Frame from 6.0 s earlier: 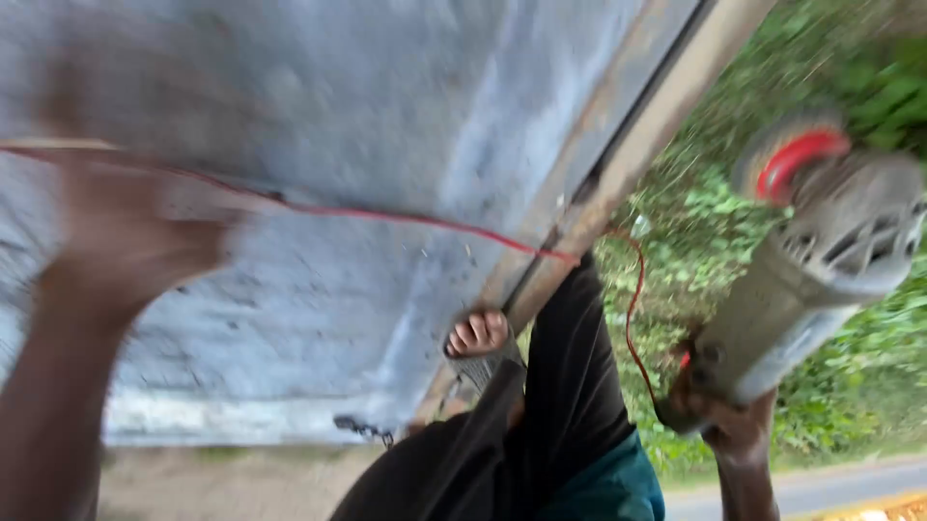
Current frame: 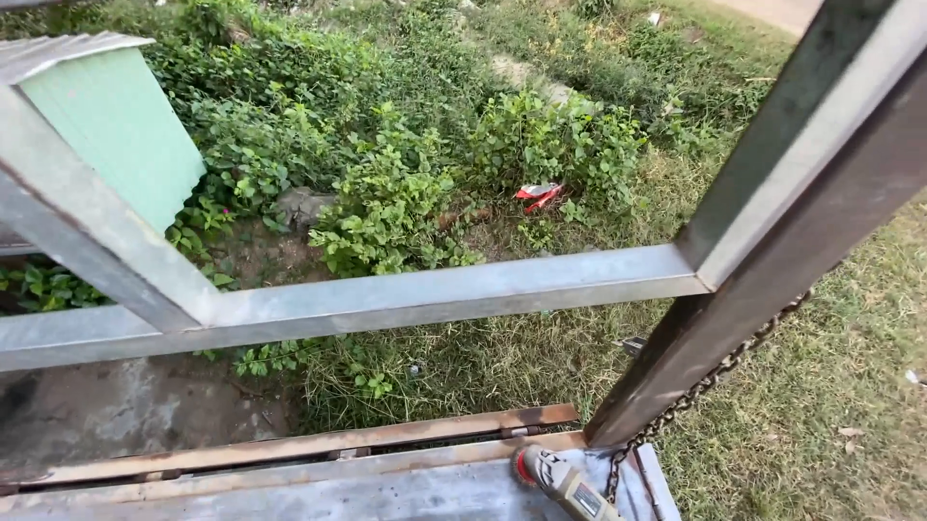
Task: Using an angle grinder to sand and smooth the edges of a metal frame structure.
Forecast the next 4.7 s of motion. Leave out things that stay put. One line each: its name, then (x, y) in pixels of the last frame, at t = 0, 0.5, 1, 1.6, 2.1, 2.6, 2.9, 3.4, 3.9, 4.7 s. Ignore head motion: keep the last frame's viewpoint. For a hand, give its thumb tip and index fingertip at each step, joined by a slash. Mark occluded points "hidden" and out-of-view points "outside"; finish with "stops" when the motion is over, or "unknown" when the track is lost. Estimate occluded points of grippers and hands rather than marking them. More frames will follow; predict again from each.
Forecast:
grey angle grinder with red wire cup brush: (571, 489) (571, 489) (571, 489) (537, 512) (575, 497) (580, 499) (564, 498) (562, 501) (569, 502) (575, 493)

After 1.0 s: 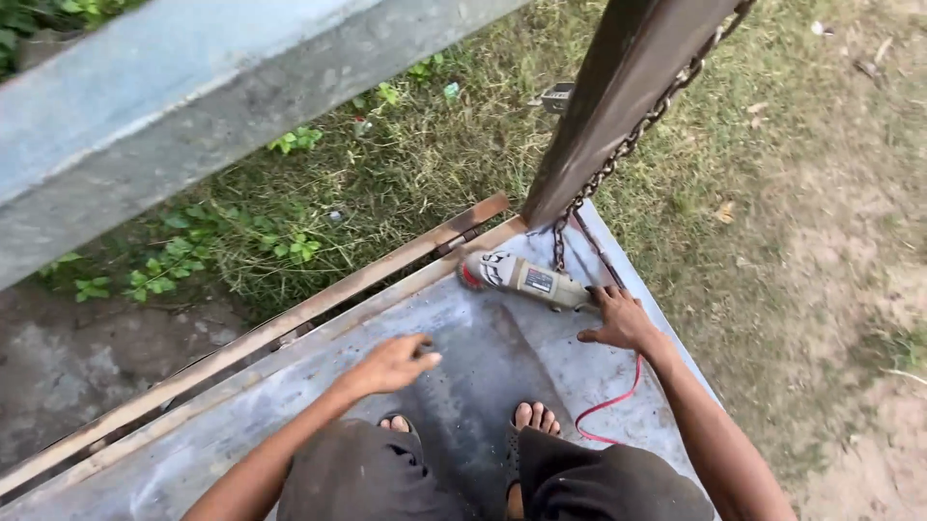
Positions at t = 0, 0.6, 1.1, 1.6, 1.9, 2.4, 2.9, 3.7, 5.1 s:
grey angle grinder with red wire cup brush: (533, 281) (492, 314) (526, 285) (532, 285) (515, 291) (514, 292) (521, 292) (524, 282) (590, 226)
left hand: (438, 351)/(429, 342) (517, 284)/(488, 296) (549, 258)/(525, 265) (560, 257)/(519, 266) (539, 258)/(505, 266) (539, 263)/(502, 272) (543, 262)/(512, 273) (543, 259)/(523, 261) (640, 249)/(580, 186)
right hand: (578, 335)/(590, 291) (486, 376)/(496, 374) (514, 335)/(519, 341) (517, 340)/(522, 348) (510, 344)/(517, 351) (513, 351)/(520, 349) (516, 348)/(526, 354) (529, 345)/(540, 332) (600, 310)/(633, 286)

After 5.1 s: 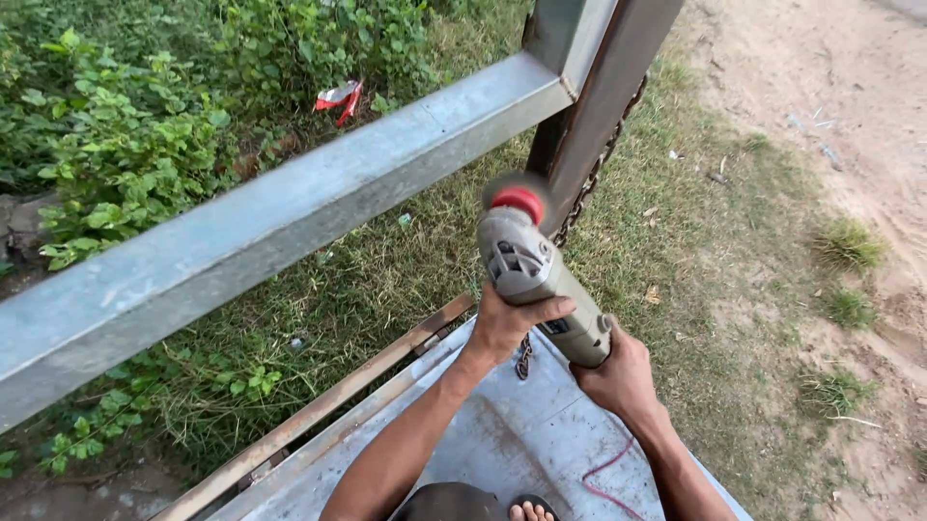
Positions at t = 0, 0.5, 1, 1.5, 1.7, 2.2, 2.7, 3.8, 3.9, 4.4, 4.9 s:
grey angle grinder with red wire cup brush: (550, 289) (529, 331) (565, 270) (557, 304) (535, 334) (493, 354) (476, 346) (485, 342) (483, 341) (472, 353) (470, 350)
left hand: (592, 287)/(537, 260) (556, 337)/(534, 305) (609, 293)/(550, 257) (599, 330)/(557, 291) (566, 344)/(526, 317) (499, 321)/(476, 335) (480, 319)/(466, 330) (494, 318)/(478, 327) (493, 319)/(478, 327) (493, 326)/(462, 330) (491, 323)/(454, 319)
right hand: (573, 363)/(594, 338) (554, 402)/(560, 381) (569, 348)/(575, 328) (564, 372)/(571, 353) (555, 401)/(559, 385) (516, 403)/(519, 395) (501, 383)/(507, 363) (505, 382)/(510, 368) (505, 385)/(511, 368) (467, 402)/(468, 403) (453, 395)/(457, 402)

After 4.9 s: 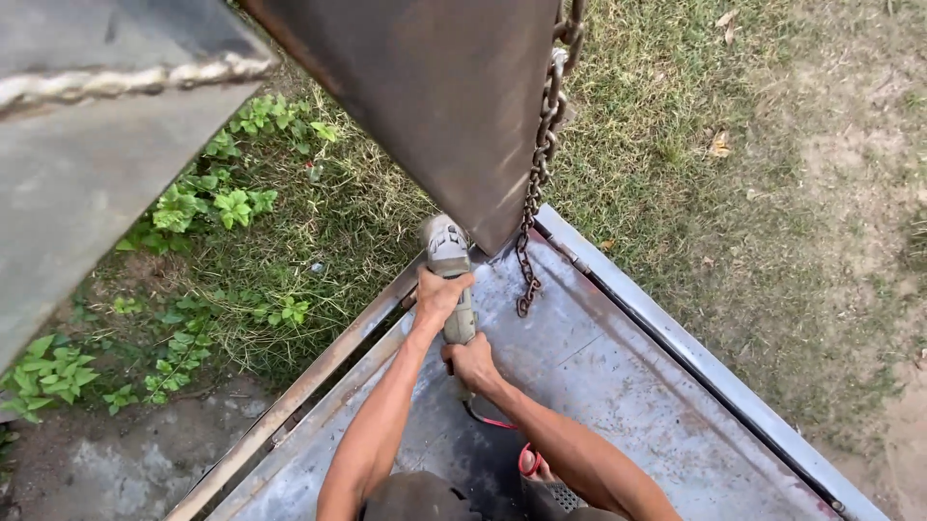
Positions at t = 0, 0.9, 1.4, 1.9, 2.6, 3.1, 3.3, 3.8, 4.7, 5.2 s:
grey angle grinder with red wire cup brush: (456, 304) (444, 307) (399, 358) (449, 313) (392, 366) (463, 297) (474, 288) (458, 300) (466, 306) (489, 296)
left hand: (473, 274)/(433, 267) (460, 282)/(410, 280) (392, 332)/(383, 350) (445, 291)/(429, 298) (383, 341)/(383, 353) (459, 276)/(449, 282) (464, 276)/(458, 279) (414, 307)/(427, 320) (428, 330)/(436, 323) (448, 313)/(459, 306)
right hand: (443, 356)/(450, 360) (440, 364)/(446, 367) (440, 390)/(444, 368) (482, 359)/(489, 339) (434, 397)/(436, 373) (501, 335)/(503, 312) (519, 321)/(517, 291) (515, 300)/(497, 270) (515, 285)/(497, 276) (547, 283)/(525, 264)

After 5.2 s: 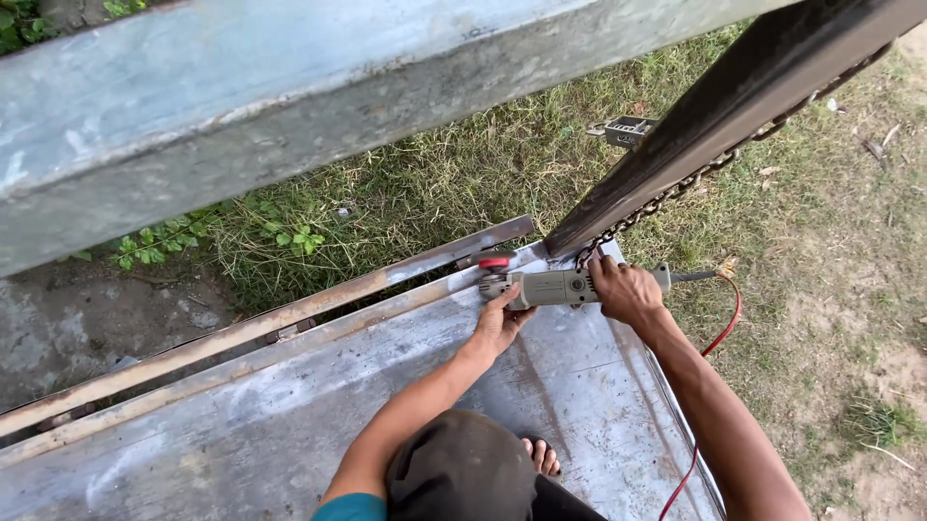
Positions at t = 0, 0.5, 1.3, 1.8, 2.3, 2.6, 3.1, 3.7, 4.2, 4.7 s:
grey angle grinder with red wire cup brush: (553, 287) (552, 278) (473, 353) (558, 331) (405, 371) (438, 348) (414, 370) (536, 322) (475, 296) (366, 340)
left hand: (514, 286)/(517, 287) (513, 282)/(519, 283) (440, 338)/(436, 352) (563, 310)/(540, 318) (404, 348)/(395, 362) (444, 322)/(426, 333) (414, 347)/(406, 355) (547, 306)/(526, 310) (480, 274)/(471, 282) (364, 321)/(363, 328)
right hand: (609, 295)/(597, 272) (608, 268)/(598, 258) (525, 370)/(517, 344) (558, 391)/(560, 391) (438, 420)/(443, 408) (460, 412)/(469, 401) (450, 423)/(454, 409) (539, 387)/(542, 389) (498, 348)/(503, 336) (403, 379)/(410, 360)

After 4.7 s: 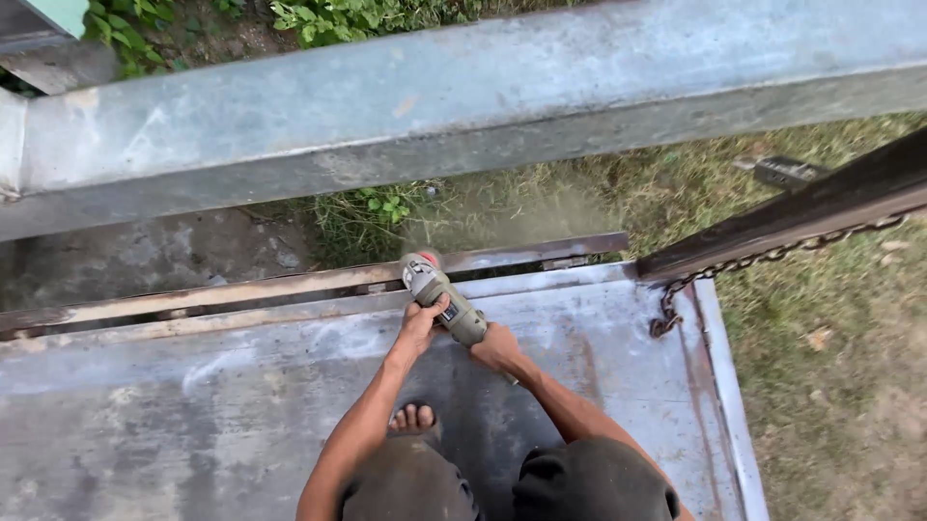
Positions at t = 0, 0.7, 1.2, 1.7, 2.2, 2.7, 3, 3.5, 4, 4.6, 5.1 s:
grey angle grinder with red wire cup brush: (450, 308) (507, 301) (530, 290) (633, 287) (603, 289) (525, 297) (457, 304) (413, 306) (391, 315) (362, 313) (417, 315)
left hand: (455, 290)/(448, 296) (518, 285)/(499, 287) (540, 275)/(520, 281) (650, 274)/(622, 274) (528, 316)/(508, 298) (537, 302)/(504, 311) (461, 285)/(436, 298) (409, 291)/(402, 301) (375, 304)/(358, 300) (348, 299)/(329, 304) (409, 306)/(380, 299)
right hand: (477, 352)/(484, 338) (528, 351)/(536, 335) (549, 341)/(554, 326) (622, 340)/(640, 332) (600, 347)/(601, 341) (547, 351)/(559, 353) (484, 355)/(487, 352) (438, 356)/(444, 348) (414, 362)/(427, 345) (396, 354)/(407, 335) (441, 367)/(452, 352)

